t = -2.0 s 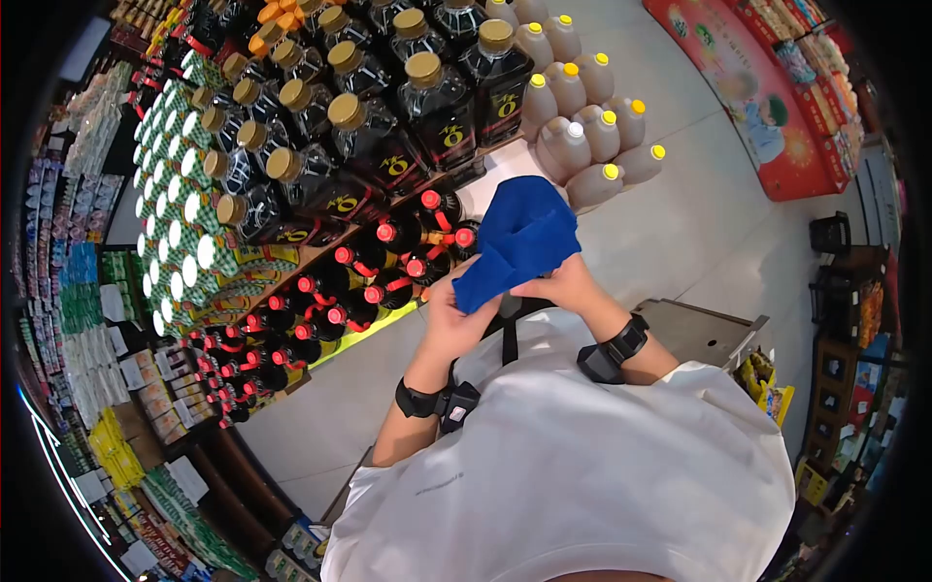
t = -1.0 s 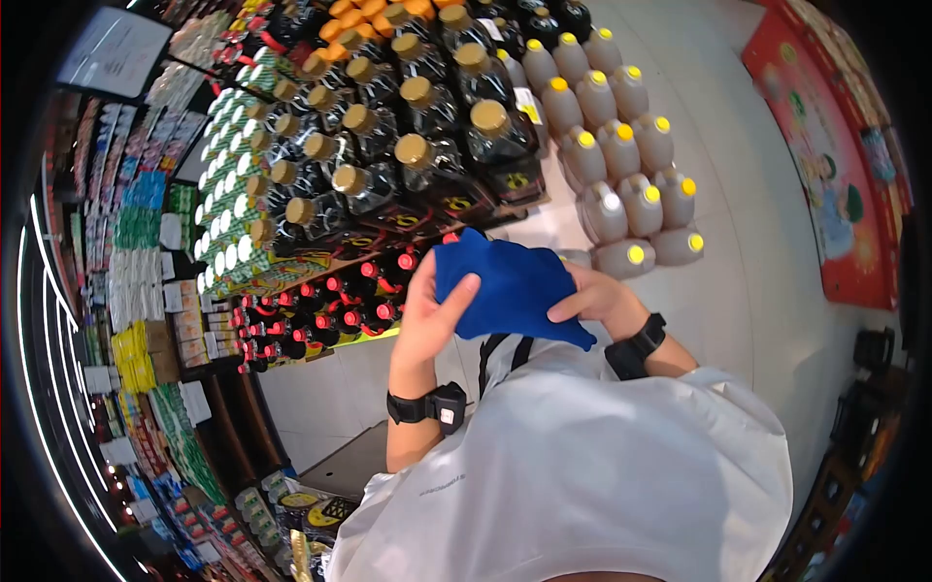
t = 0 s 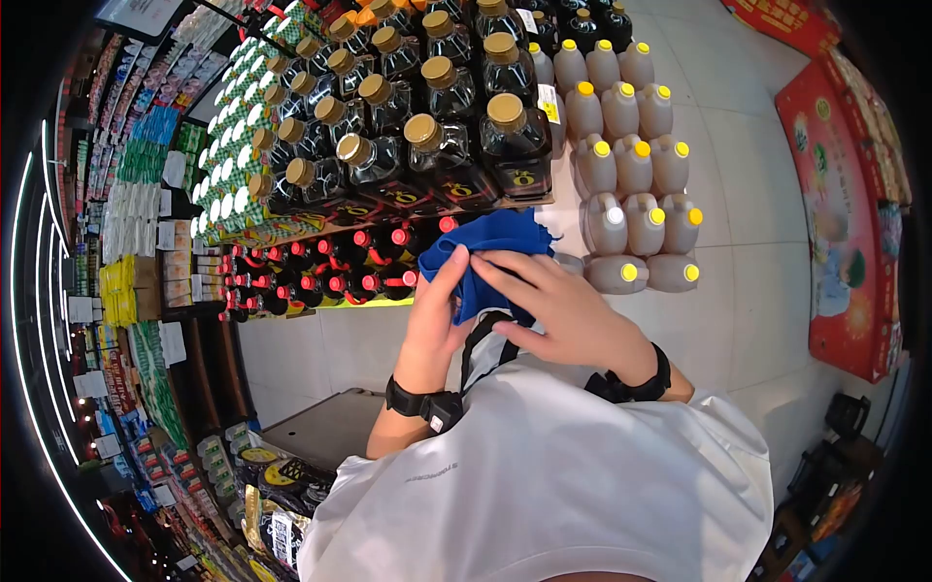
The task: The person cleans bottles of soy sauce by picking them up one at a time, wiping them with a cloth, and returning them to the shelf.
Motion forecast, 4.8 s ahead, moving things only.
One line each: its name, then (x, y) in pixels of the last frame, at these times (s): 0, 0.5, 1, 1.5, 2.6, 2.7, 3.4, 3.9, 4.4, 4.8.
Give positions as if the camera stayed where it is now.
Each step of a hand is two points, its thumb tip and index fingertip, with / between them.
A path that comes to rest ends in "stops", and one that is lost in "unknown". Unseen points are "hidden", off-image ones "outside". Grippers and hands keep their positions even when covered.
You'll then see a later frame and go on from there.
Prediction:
blue cloth: (488, 255) (497, 275) (508, 277) (484, 258) (376, 273) (372, 277) (360, 278) (367, 280) (351, 283) (360, 273)
left hand: (454, 250)/(481, 232) (441, 244)/(488, 232) (480, 268)/(516, 243) (442, 247)/(469, 231) (380, 271)/(388, 257) (380, 273)/(387, 261) (370, 279)/(371, 262) (331, 290)/(342, 272) (317, 298)/(327, 285) (304, 277)/(310, 269)
right hand: (521, 314)/(480, 273) (553, 306)/(527, 281) (521, 264)/(525, 250) (528, 261)/(527, 248) (381, 274)/(377, 261) (364, 275)/(364, 259) (370, 267)/(374, 268) (436, 265)/(431, 262) (414, 263)/(415, 252) (444, 237)/(456, 211)

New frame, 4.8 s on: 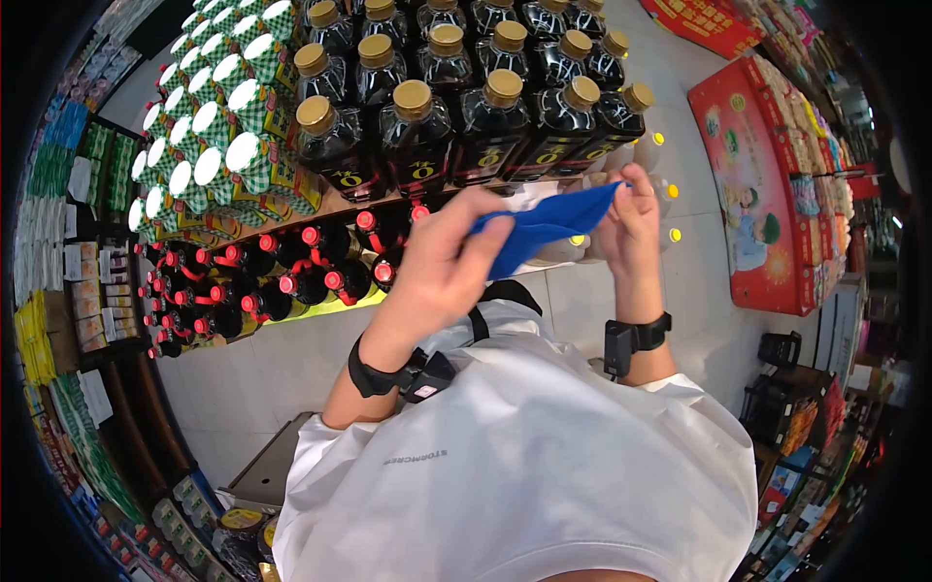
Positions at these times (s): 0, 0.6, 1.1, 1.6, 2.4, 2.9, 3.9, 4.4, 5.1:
blue cloth: (542, 226) (495, 192) (540, 220) (547, 258) (558, 281) (553, 279) (549, 256) (622, 247) (640, 258)
left hand: (502, 227)/(502, 217) (480, 99)/(509, 126) (499, 135)/(527, 155) (527, 196)/(530, 226) (544, 234)/(542, 251) (541, 226)/(538, 249) (573, 179)/(568, 202) (568, 197)/(584, 222) (613, 248)/(614, 248)
right hand: (622, 190)/(623, 169) (529, 254)/(513, 226) (592, 224)/(594, 206) (582, 215)/(583, 187) (610, 229)/(600, 203) (604, 228)/(592, 208) (553, 318)/(532, 299) (667, 239)/(637, 214) (674, 246)/(649, 245)

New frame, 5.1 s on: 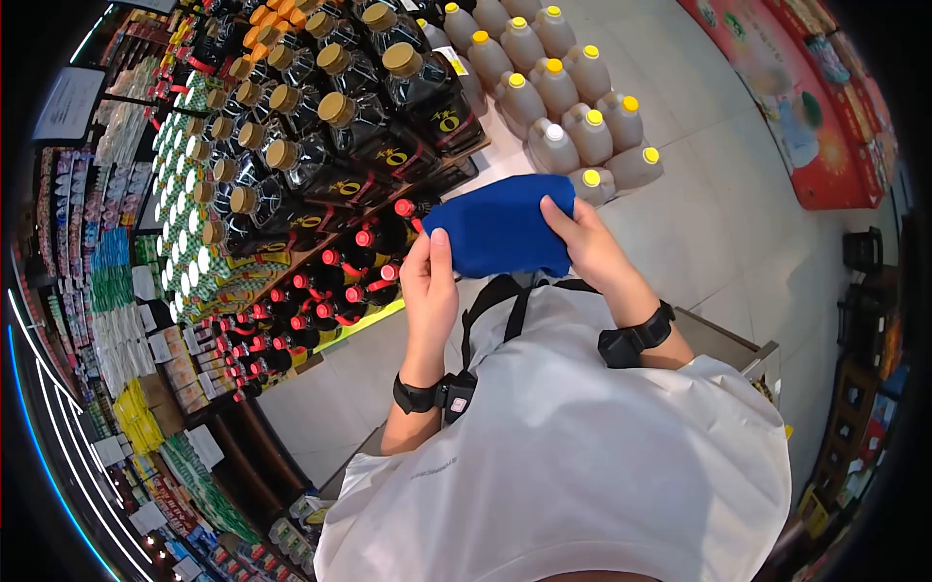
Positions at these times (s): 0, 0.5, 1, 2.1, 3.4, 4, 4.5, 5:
blue cloth: (501, 226) (497, 240) (457, 273) (401, 290) (396, 297) (387, 306) (367, 311) (374, 295)
left hand: (442, 233)/(463, 227) (457, 269)/(454, 260) (427, 301)/(405, 266) (363, 295)/(364, 285) (322, 283)/(364, 264) (343, 296)/(379, 280) (323, 304)/(343, 286) (320, 281)/(357, 252)
right hand: (550, 192)/(525, 201) (527, 209)/(508, 202) (489, 278)/(480, 181) (445, 282)/(451, 268) (438, 323)/(403, 268) (409, 283)/(393, 258) (386, 277)/(385, 266) (398, 270)/(401, 251)

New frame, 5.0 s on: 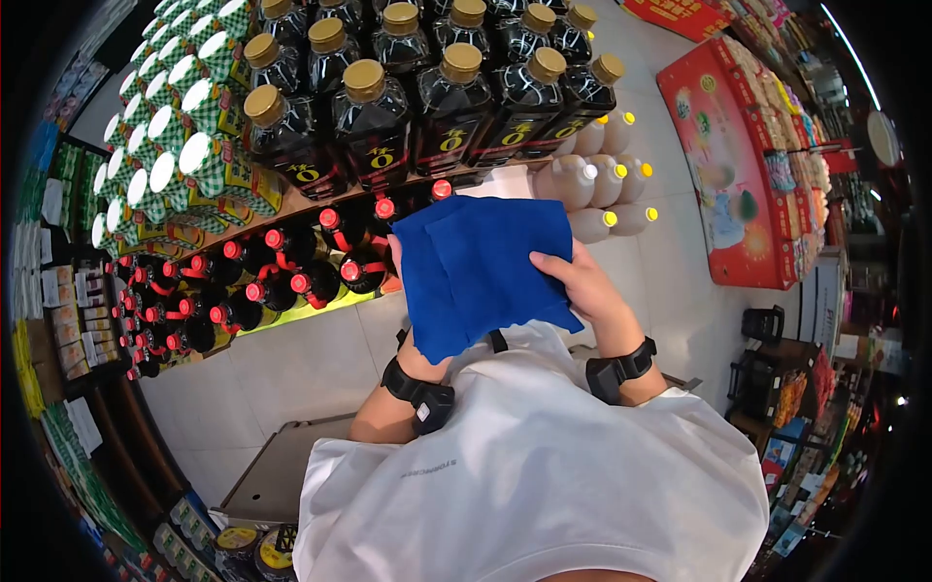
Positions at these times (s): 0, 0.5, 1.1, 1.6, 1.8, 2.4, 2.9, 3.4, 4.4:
blue cloth: (484, 271) (545, 248) (650, 243) (651, 242) (639, 245) (602, 283) (527, 310) (464, 282) (561, 224)
left hand: (404, 236)/(471, 216) (490, 212)/(554, 209) (601, 194)/(646, 199) (632, 214)/(653, 204) (597, 219)/(635, 180) (530, 271)/(595, 194) (441, 299)/(517, 215) (385, 270)/(454, 193) (497, 220)/(495, 192)
right hand: (539, 249)/(522, 231) (593, 222)/(592, 196) (684, 202)/(682, 183) (662, 198)/(646, 195) (663, 193)/(643, 190) (639, 241)/(625, 230) (581, 235)/(563, 230) (528, 201)/(503, 234) (571, 204)/(553, 199)

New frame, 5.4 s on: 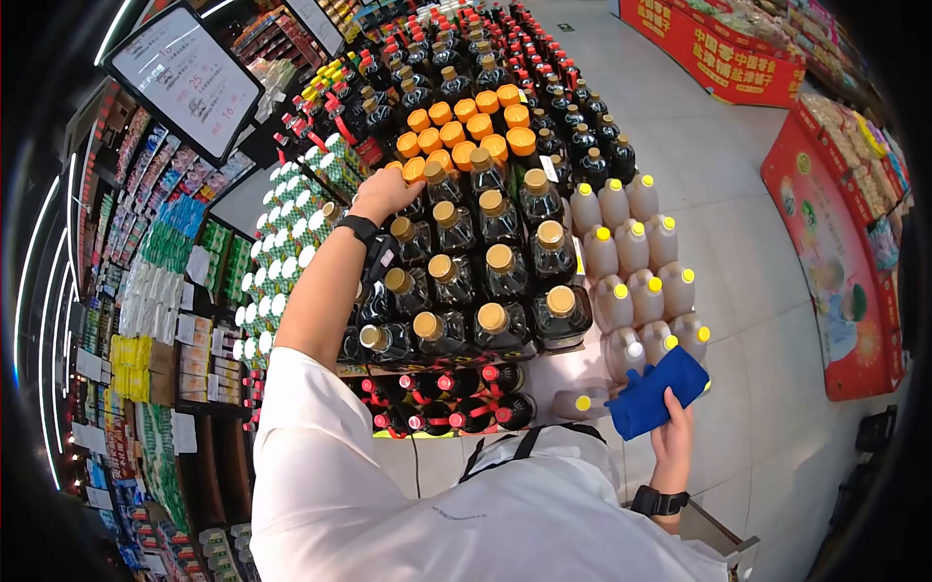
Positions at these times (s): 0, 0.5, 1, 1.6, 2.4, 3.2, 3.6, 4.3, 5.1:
blue cloth: (655, 393) (644, 386) (659, 386) (561, 357) (503, 457) (449, 399) (357, 437) (407, 436) (401, 430)
gold-capped soy sauce bottle: (403, 196) (371, 216) (352, 199) (268, 182) (430, 382) (359, 404) (307, 413) (316, 427) (314, 428)
left hand: (424, 183)/(396, 186) (382, 191)/(360, 195) (348, 169)/(331, 162) (201, 87)/(174, 106) (274, 397)/(315, 303) (292, 402)/(325, 360) (289, 443)/(332, 387) (265, 429)/(290, 384) (259, 442)/(286, 375)
right hand: (671, 388)/(669, 368) (656, 380)/(655, 364) (671, 382)/(671, 365) (600, 333)/(563, 310) (541, 384)/(494, 375) (458, 433)/(454, 377) (346, 460)/(355, 405) (407, 425)/(390, 416) (395, 456)/(394, 433)

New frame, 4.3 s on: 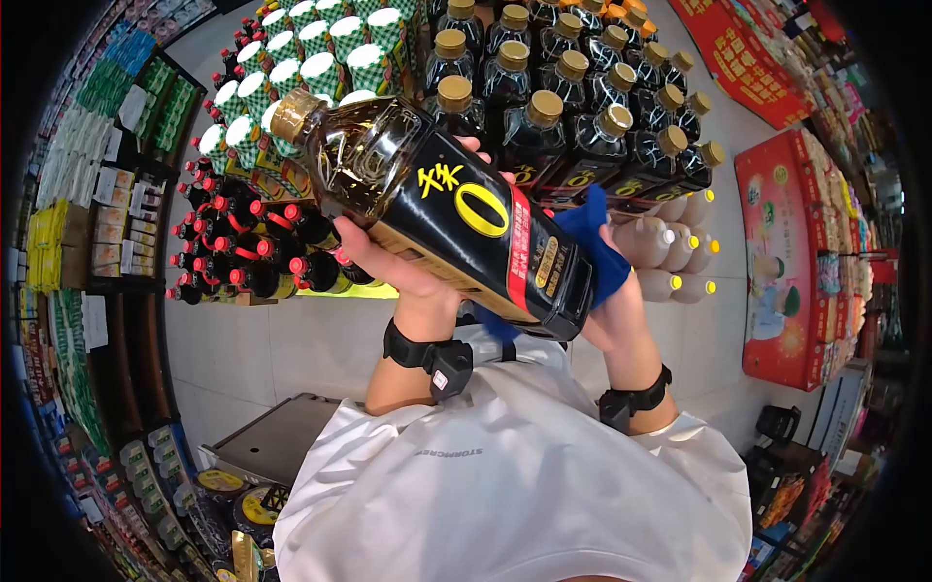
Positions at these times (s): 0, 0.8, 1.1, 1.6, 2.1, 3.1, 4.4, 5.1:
blue cloth: (594, 244) (571, 240) (602, 228) (546, 278) (584, 320) (608, 321) (725, 323) (725, 316)
gold-capped soy sauce bottle: (449, 218) (441, 221) (478, 192) (488, 184) (522, 224) (629, 206) outside (499, 6)
left hand: (316, 227)/(427, 126) (328, 244)/(429, 106) (477, 174)/(472, 136) (462, 177)/(451, 139) (474, 144)/(448, 147) (675, 101)/(652, 114) outside outside
right hand: (608, 226)/(556, 217) (574, 274)/(526, 251) (576, 266)/(580, 212) (600, 268)/(570, 217) (627, 256)/(583, 242) (650, 287)/(605, 263) (761, 328)/(743, 290) (764, 325)/(744, 289)

